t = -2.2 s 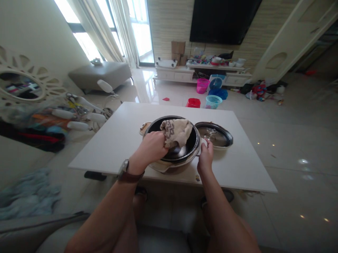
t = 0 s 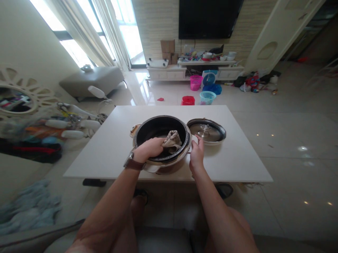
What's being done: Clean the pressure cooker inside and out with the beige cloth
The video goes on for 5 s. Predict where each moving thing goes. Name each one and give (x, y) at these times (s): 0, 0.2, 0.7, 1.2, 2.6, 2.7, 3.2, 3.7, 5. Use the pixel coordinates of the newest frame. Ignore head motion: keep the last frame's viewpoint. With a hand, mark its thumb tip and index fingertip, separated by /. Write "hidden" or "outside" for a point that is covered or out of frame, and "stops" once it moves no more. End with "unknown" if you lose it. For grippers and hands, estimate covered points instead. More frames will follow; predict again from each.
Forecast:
beige patterned cloth: (172, 141) (172, 143) (167, 133) (169, 139) (158, 114) (164, 122) (175, 142) (179, 136) (171, 133)
left hand: (161, 148)/(168, 147) (164, 152)/(168, 152) (155, 140)/(162, 135) (159, 146)/(163, 147) (156, 127)/(157, 124) (155, 134)/(159, 134) (165, 152)/(169, 153) (175, 146)/(178, 145) (168, 145)/(169, 142)

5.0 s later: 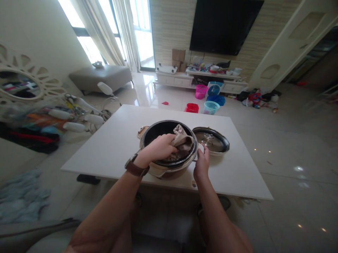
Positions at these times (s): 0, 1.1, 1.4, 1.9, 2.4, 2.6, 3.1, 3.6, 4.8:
beige patterned cloth: (180, 138) (178, 151) (178, 151) (181, 151) (187, 149) (177, 138) (177, 150) (178, 131) (176, 153)
left hand: (177, 150)/(177, 147) (170, 163)/(171, 158) (171, 165)/(171, 156) (174, 163)/(174, 157) (182, 159)/(178, 155) (174, 146)/(172, 144) (166, 154)/(170, 156) (176, 136)/(176, 133) (167, 165)/(168, 159)

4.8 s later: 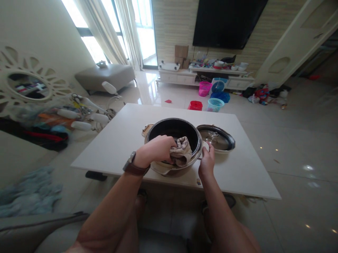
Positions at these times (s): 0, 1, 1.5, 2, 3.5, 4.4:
beige patterned cloth: (181, 151) (197, 147) (188, 138) (181, 147) (181, 148) (181, 139)
left hand: (172, 163)/(172, 156) (190, 155)/(188, 154) (183, 147)/(183, 144) (169, 148)/(178, 147) (171, 149)/(179, 148) (169, 142)/(177, 139)

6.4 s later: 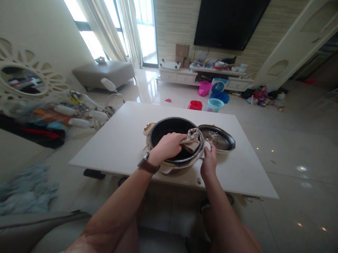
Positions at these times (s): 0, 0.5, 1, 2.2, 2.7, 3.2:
beige patterned cloth: (192, 140) (183, 142) (182, 151) (187, 149) (186, 133) (181, 149)
left hand: (179, 145)/(187, 142) (170, 143)/(180, 142) (170, 150)/(178, 152) (176, 154)/(180, 156) (173, 136)/(182, 134) (168, 153)/(175, 155)

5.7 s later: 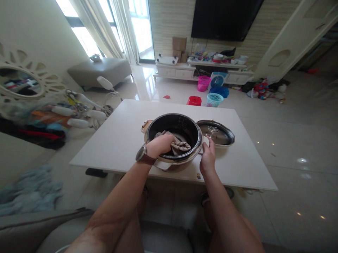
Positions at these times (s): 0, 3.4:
beige patterned cloth: (178, 145) (176, 124)
left hand: (169, 147)/(174, 149) (171, 133)/(170, 132)

